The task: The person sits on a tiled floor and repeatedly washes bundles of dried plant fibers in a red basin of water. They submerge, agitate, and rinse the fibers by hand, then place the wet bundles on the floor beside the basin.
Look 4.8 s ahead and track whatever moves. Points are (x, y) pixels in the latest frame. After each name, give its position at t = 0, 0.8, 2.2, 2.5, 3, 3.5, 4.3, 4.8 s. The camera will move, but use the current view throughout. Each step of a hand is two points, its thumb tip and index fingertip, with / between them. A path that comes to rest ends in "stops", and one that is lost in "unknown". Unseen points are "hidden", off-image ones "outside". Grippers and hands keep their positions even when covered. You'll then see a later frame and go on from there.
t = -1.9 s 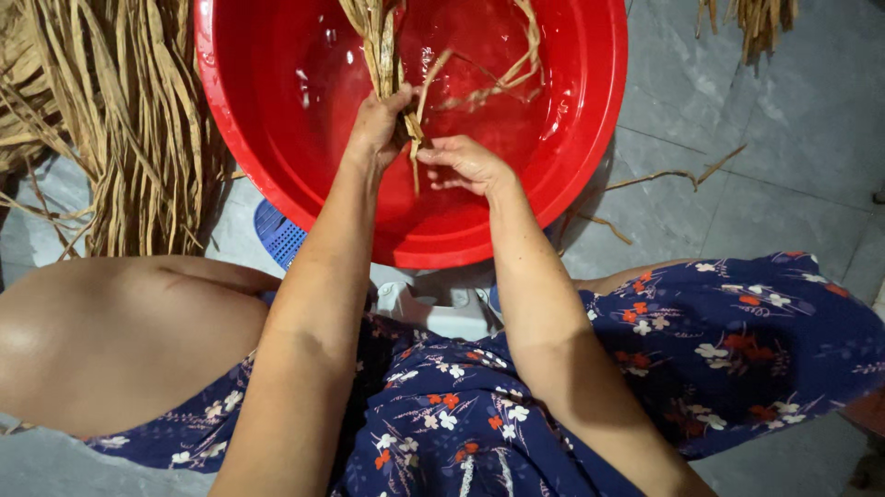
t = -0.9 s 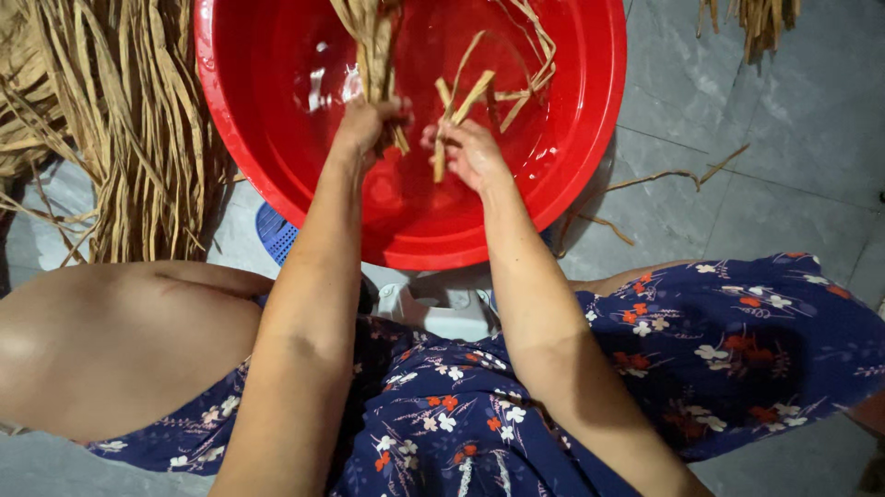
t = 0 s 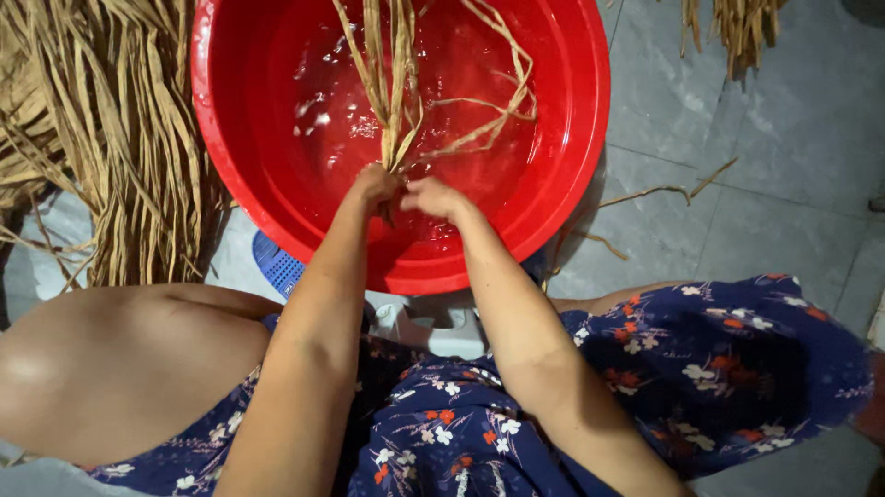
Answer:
small bundle of dried plant fibers: (394, 90) (446, 67) (510, 46) (429, 37) (404, 69) (394, 73) (535, 55) (447, 8)
left hand: (406, 183)/(400, 192) (458, 192)/(439, 199) (303, 65)/(323, 83) (408, 114)/(400, 134) (423, 151)/(402, 169) (471, 101)/(479, 107) outside/(275, 16) (395, 109)/(381, 127)
right hand: (395, 192)/(393, 186) (437, 145)/(431, 147) (665, 94)/(671, 51) (507, 133)/(494, 100) (450, 176)/(447, 163) (465, 158)/(465, 112) (781, 107)/(770, 81) (513, 127)/(512, 86)

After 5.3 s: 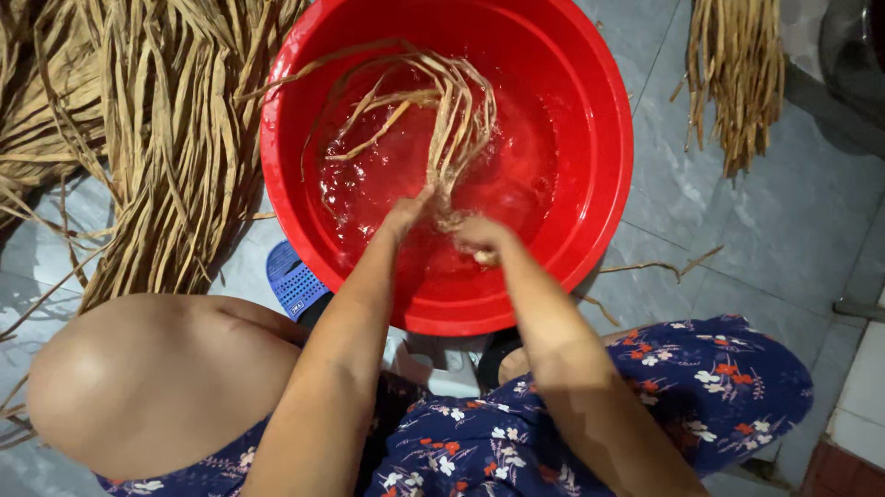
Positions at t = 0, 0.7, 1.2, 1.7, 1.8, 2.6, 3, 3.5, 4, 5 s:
small bundle of dried plant fibers: (454, 99) (466, 168) (580, 141) (485, 79) (496, 74) (491, 81) (545, 42) (775, 222) (697, 242) (677, 249)
left hand: (438, 181)/(422, 200) (430, 93)/(436, 97) (321, 32)/(350, 48) (377, 116)/(366, 144) (385, 133)/(376, 155) (493, 143)/(470, 187) (528, 67)/(568, 96) unknown
right hand: (446, 247)/(450, 252) (534, 211)/(541, 200) (757, 217)/(754, 190) (554, 170)/(555, 147) (512, 182)/(512, 167) (564, 122)/(566, 107) (648, 94)/(645, 84) (767, 260)/(771, 230) (604, 315)/(609, 318) (556, 292)/(579, 272)

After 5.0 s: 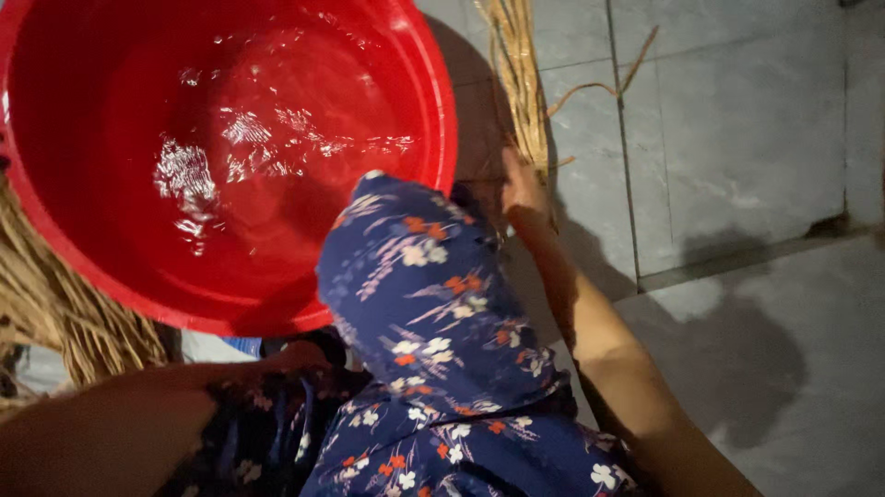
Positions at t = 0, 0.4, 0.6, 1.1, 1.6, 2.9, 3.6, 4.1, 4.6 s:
small bundle of dried plant fibers: (519, 76) (451, 48) stops
small bundle of dried plant fibers: hidden hidden hidden hidden (89, 201) (141, 93) (186, 100) (208, 118) (192, 129)
left hand: (75, 105)/(56, 89) outside outside (132, 270)/(104, 283) (159, 257)/(125, 264) (82, 67)/(65, 17) (216, 233)/(185, 180) (336, 195)/(317, 183) (326, 169)/(331, 165)
right hand: (500, 181)/(511, 147) (491, 137)/(486, 115) (513, 85)/(504, 66) outside (378, 90)/(340, 50) outside (351, 71)/outside (343, 109)/(360, 114) (352, 192)/(352, 186)

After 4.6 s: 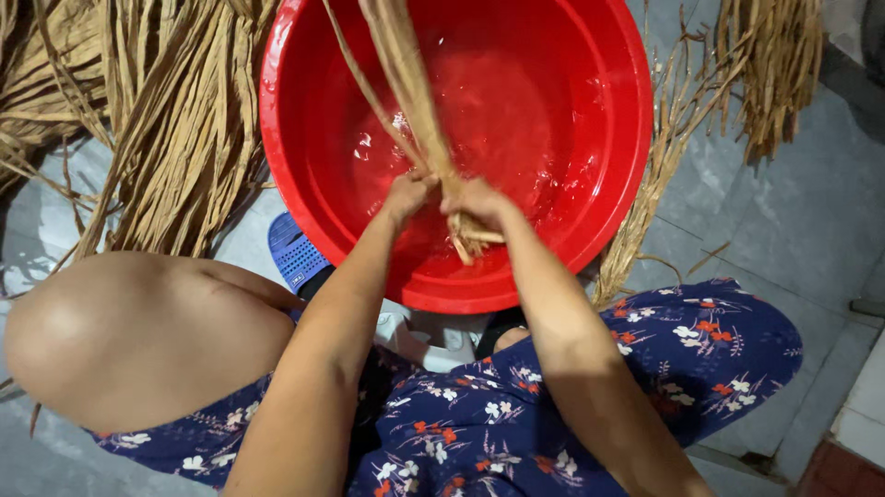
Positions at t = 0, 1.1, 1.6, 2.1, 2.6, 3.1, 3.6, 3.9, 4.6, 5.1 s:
small bundle of dried plant fibers: (409, 86) (488, 85) (491, 82) (485, 77) (505, 75) (526, 108) (502, 182) (431, 128) (451, 126) (425, 145)
left hand: (438, 171)/(438, 169) (466, 199)/(457, 181) (442, 154)/(444, 171) (448, 157)/(458, 170) (459, 227)/(453, 227) (425, 223)/(423, 221) (403, 209)/(392, 207) (267, 120)/(238, 93) (335, 194)/(318, 194) (296, 137)/(250, 134)
right hand: (446, 203)/(447, 198) (441, 166)/(436, 172) (439, 140)/(426, 162) (455, 146)/(434, 158) (446, 137)/(455, 142) (467, 152)/(470, 150) (510, 131)/(509, 128) (544, 106)/(535, 107) (395, 111)/(385, 120) (529, 122)/(525, 131)

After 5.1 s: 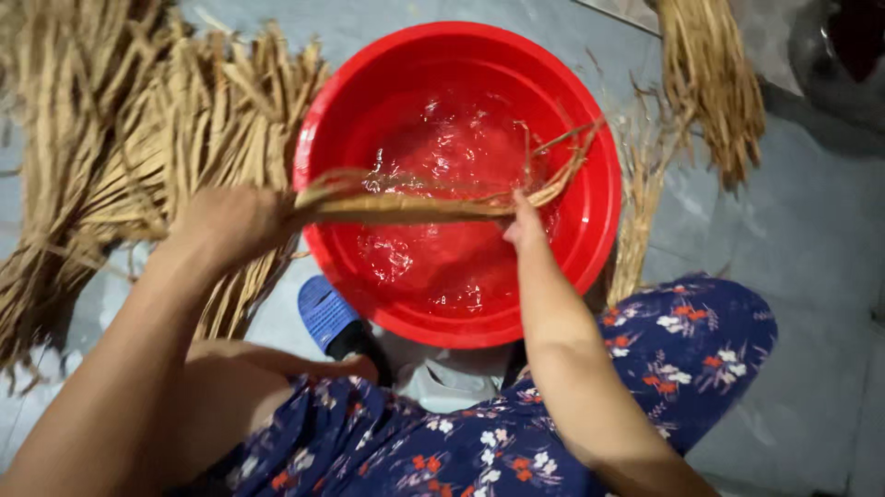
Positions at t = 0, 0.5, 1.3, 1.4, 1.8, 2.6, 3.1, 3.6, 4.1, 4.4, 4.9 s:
small bundle of dried plant fibers: (422, 208) (449, 178) (423, 213) (418, 190) (443, 187) (375, 163) (436, 180) (409, 210) (428, 167) (453, 231) (464, 179)
left hand: (313, 216)/(275, 218) (365, 203)/(353, 198) (272, 228)/(258, 237) (260, 210)/(230, 224) (367, 239)/(328, 241) (212, 192)/(172, 208) (378, 273)/(358, 270) (278, 234)/(248, 250) (370, 253)/(339, 257) (396, 288)/(363, 286) (380, 203)/(383, 208)
right hand: (516, 182)/(514, 190) (413, 174)/(400, 182) (553, 186)/(551, 197) (553, 179)/(554, 191) (381, 187)/(365, 197) (550, 175)/(542, 188) (402, 189)/(400, 193) (544, 182)/(536, 187) (385, 195)/(372, 199) (460, 191)/(456, 190) (451, 200)/(450, 203)

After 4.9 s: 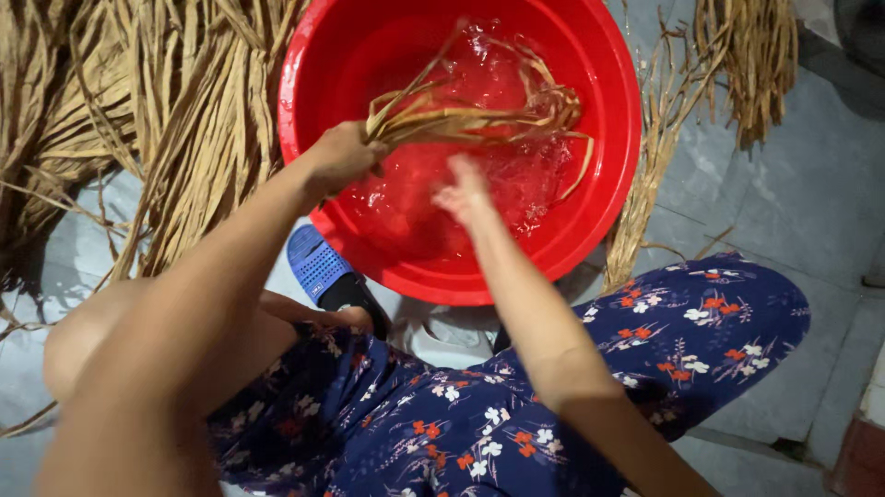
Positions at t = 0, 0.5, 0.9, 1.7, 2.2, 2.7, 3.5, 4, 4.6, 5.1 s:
small bundle of dried plant fibers: (470, 124) (465, 117) (464, 102) (457, 82) (463, 110) (461, 108) (458, 108) (481, 84) (519, 111) (492, 59)
left hand: (378, 147)/(381, 153) (420, 176)/(411, 190) (445, 160)/(463, 171) (428, 167)/(430, 164) (438, 197)/(435, 203) (456, 182)/(452, 201) (451, 210)/(447, 204) (428, 146)/(401, 154) (466, 191)/(430, 202) (474, 169)/(457, 178)
right hand: (453, 146)/(450, 150) (482, 168)/(489, 185) (450, 158)/(441, 159) (472, 168)/(467, 164) (455, 196)/(452, 194) (446, 181)/(438, 185) (431, 156)/(429, 153) (542, 12)/(513, 24) (557, 31)/(553, 11) (469, 71)/(469, 62)

